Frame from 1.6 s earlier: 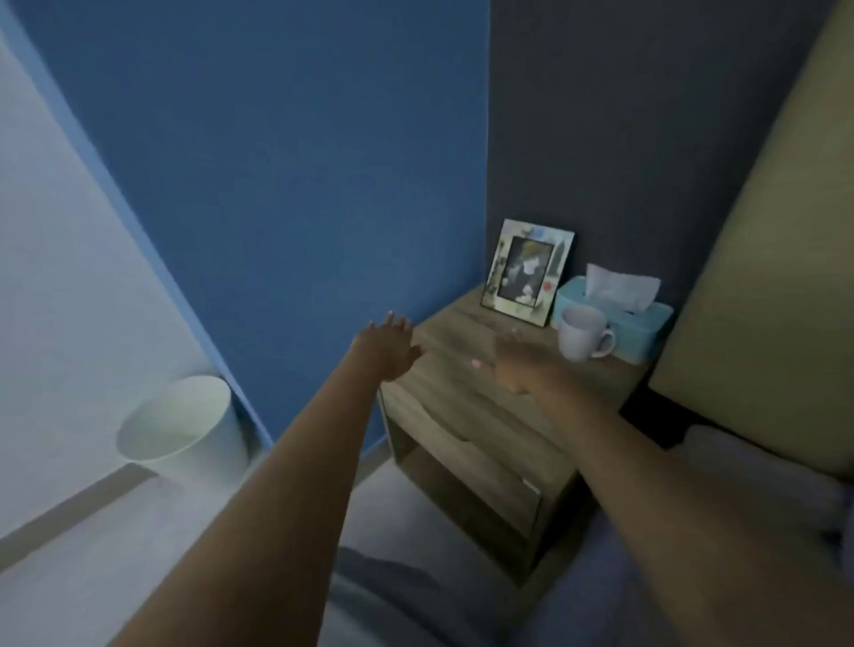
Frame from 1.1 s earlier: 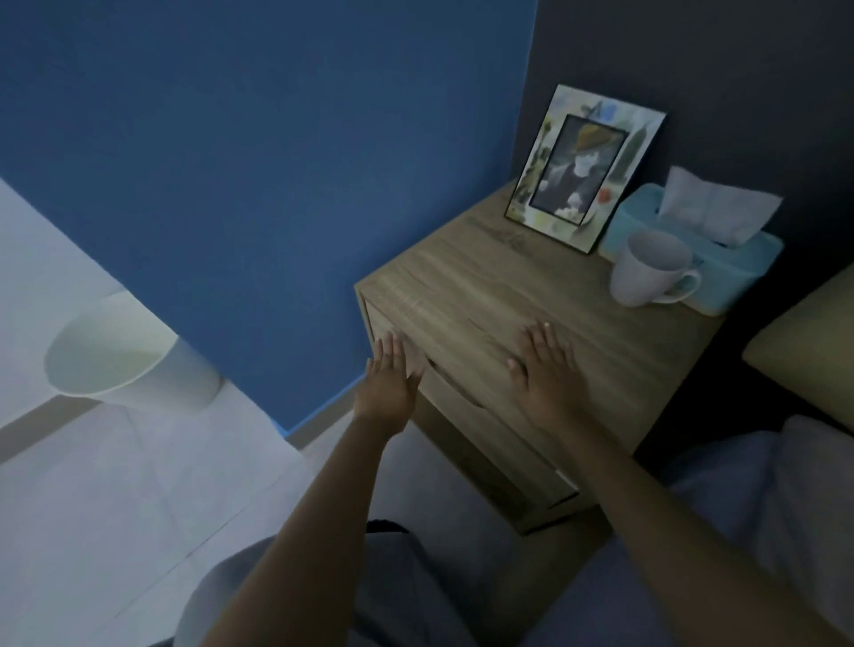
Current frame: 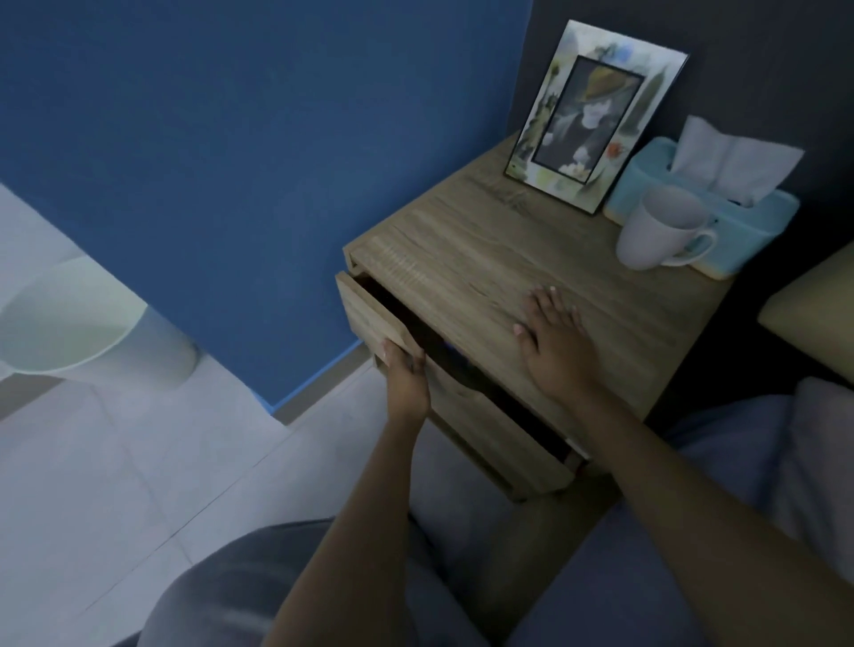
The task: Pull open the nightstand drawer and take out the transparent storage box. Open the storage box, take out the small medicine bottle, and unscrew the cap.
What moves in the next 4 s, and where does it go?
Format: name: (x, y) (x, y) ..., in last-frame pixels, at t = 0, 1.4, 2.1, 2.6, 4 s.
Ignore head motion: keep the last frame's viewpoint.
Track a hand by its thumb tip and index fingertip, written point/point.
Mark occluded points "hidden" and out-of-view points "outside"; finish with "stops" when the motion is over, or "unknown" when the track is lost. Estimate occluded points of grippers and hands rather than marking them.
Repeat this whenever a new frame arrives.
wooden nightstand drawer: (451, 398) (399, 477) stops
transparent storage box with blue handle: hidden (411, 390) (401, 384) (370, 335) (502, 222)
left hand: (418, 347)/(391, 332) (357, 311)/(354, 314) (356, 310)/(347, 349) (288, 218)/(273, 278) (495, 230)/(489, 265)
right hand: (522, 323)/(531, 291) (448, 433)/(483, 410) (456, 406)/(460, 403) (456, 354)/(434, 355) (574, 189)/(554, 201)

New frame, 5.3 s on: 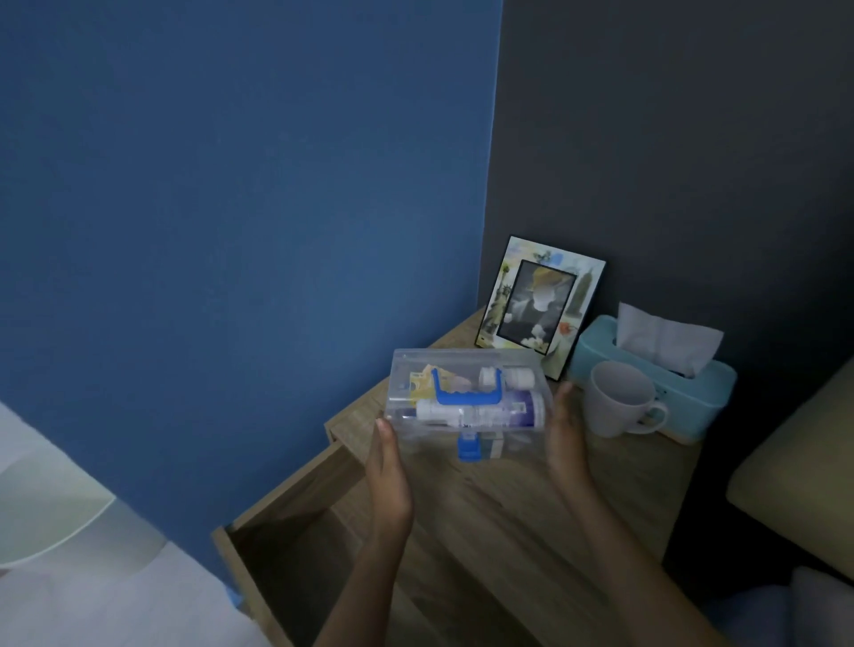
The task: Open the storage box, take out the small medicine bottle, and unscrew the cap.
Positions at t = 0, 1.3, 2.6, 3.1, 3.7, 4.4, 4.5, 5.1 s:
small clear medicine bottle: hidden hidden (469, 381) (532, 498) (538, 509) (538, 517) (541, 524) (534, 522)
pink bottle cap: (372, 541) (372, 541) (469, 375) (517, 486) (525, 496) (525, 505) (528, 514) (522, 511)
left hand: (383, 421)/(402, 402) (423, 383)/(409, 360) (475, 387)/(463, 361) (525, 510)/(528, 493) (530, 510)/(538, 525) (522, 504)/(545, 521) (521, 502)/(542, 530) (525, 513)/(530, 536)
right hand: (564, 382)/(524, 407) (538, 370)/(533, 359) (548, 388)/(524, 369) (536, 505)/(522, 482) (537, 516)/(523, 497) (535, 525)/(528, 510) (538, 524)/(525, 505) (531, 528)/(527, 502)

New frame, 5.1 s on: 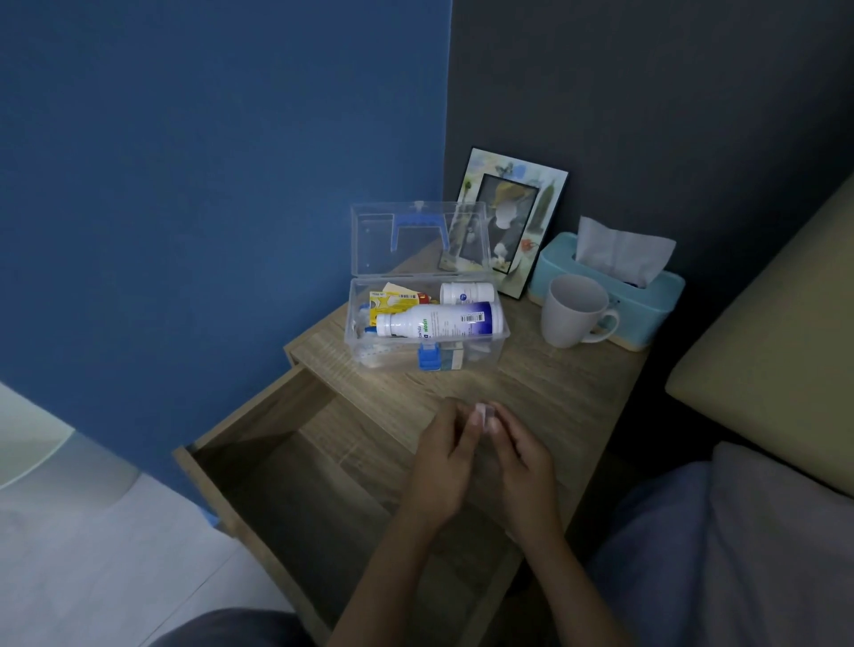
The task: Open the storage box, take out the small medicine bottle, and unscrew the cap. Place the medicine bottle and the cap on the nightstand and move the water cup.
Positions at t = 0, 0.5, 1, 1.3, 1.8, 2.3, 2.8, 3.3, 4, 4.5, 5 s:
small clear medicine bottle: (488, 416) (490, 419) (491, 422) (490, 423) (490, 425) (487, 427) (500, 432) (512, 435) (516, 447) stops
pink bottle cap: (480, 415) (482, 418) (483, 423) (483, 420) (481, 426) (475, 427) (478, 434) (477, 434) (477, 444) stops
left hand: (480, 408)/(485, 428) (480, 410)/(493, 411) (481, 401)/(480, 411) (486, 415)/(493, 410) (482, 398)/(480, 433) (477, 402)/(483, 423) (476, 423)/(481, 421) (479, 448)/(476, 420) (480, 450)/(479, 421) (469, 435)/(468, 401) (457, 437)/(449, 401)
right hand: (486, 423)/(482, 399) (488, 425)/(480, 403) (487, 426)/(481, 400) (492, 426)/(485, 400) (487, 429)/(481, 403) (488, 428)/(481, 404) (494, 438)/(501, 420) (507, 448)/(509, 419) (509, 461)/(510, 425) (506, 455)/(512, 420) (603, 325)/(607, 310)

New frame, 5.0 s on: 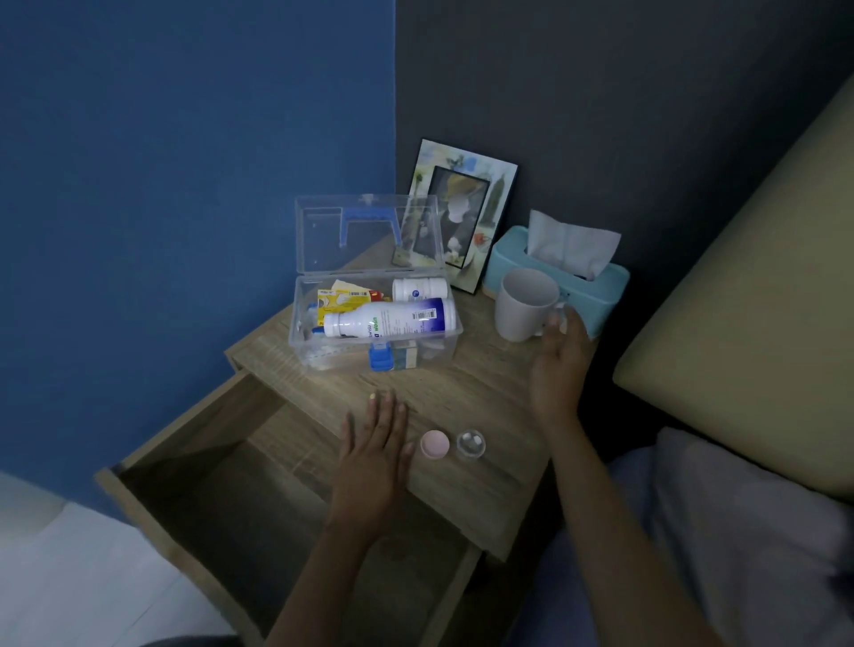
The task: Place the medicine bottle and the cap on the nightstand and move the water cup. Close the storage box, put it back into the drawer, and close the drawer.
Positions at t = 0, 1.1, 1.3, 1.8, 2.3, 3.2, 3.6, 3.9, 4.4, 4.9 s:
white mug: (527, 304) (507, 350) (505, 367) (507, 373) stops
left hand: (411, 438)/(404, 401) (409, 439)/(402, 399) (408, 438)/(401, 398) (408, 439)/(402, 398) (311, 332)/(283, 309) (281, 296)/(278, 296) (307, 303)/(304, 310) (312, 309)/(284, 310) (370, 345)/(387, 373) (374, 331)/(393, 361)
right hand: (553, 319)/(556, 303) (554, 348)/(530, 365) (556, 363)/(531, 382) (556, 370)/(534, 385) (469, 215)/(451, 226) (450, 260)/(434, 268) (443, 288)/(433, 291) (443, 292)/(443, 287) stops

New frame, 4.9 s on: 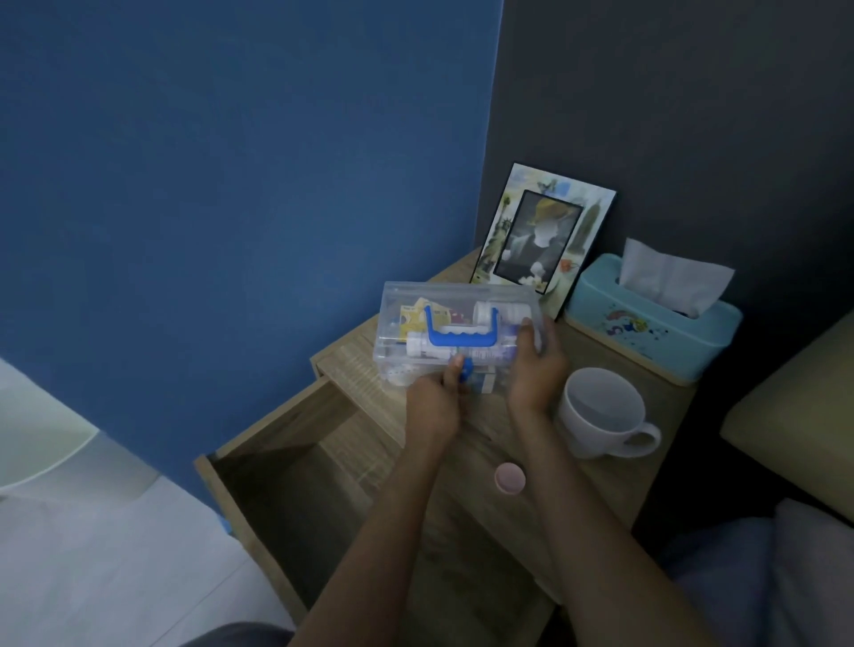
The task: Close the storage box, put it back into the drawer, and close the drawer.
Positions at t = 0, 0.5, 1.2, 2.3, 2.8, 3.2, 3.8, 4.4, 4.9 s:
wooden nightstand drawer: (358, 520) (358, 520) (358, 520) (358, 520) (358, 520) (358, 520) outside (349, 550) (366, 498)
transparent storage box with blue handle: (459, 336) (461, 333) (446, 337) (347, 497) (368, 507) (366, 512) (364, 517) (364, 517) hidden
left hand: (456, 354)/(472, 386) (408, 276)/(413, 310) (381, 289)/(385, 317) (315, 416)/(319, 425) (343, 432)/(339, 450) (337, 431)/(337, 450) (254, 470)/(199, 484) (306, 421)/(316, 416) (346, 392)/(355, 391)
right hand: (527, 322)/(524, 313) (533, 296)/(545, 296) (518, 301)/(502, 320) (420, 525)/(424, 516) (434, 532)/(432, 530) (426, 531)/(441, 520) (400, 453)/(437, 410) (391, 465)/(438, 409) (385, 471)/(437, 409)

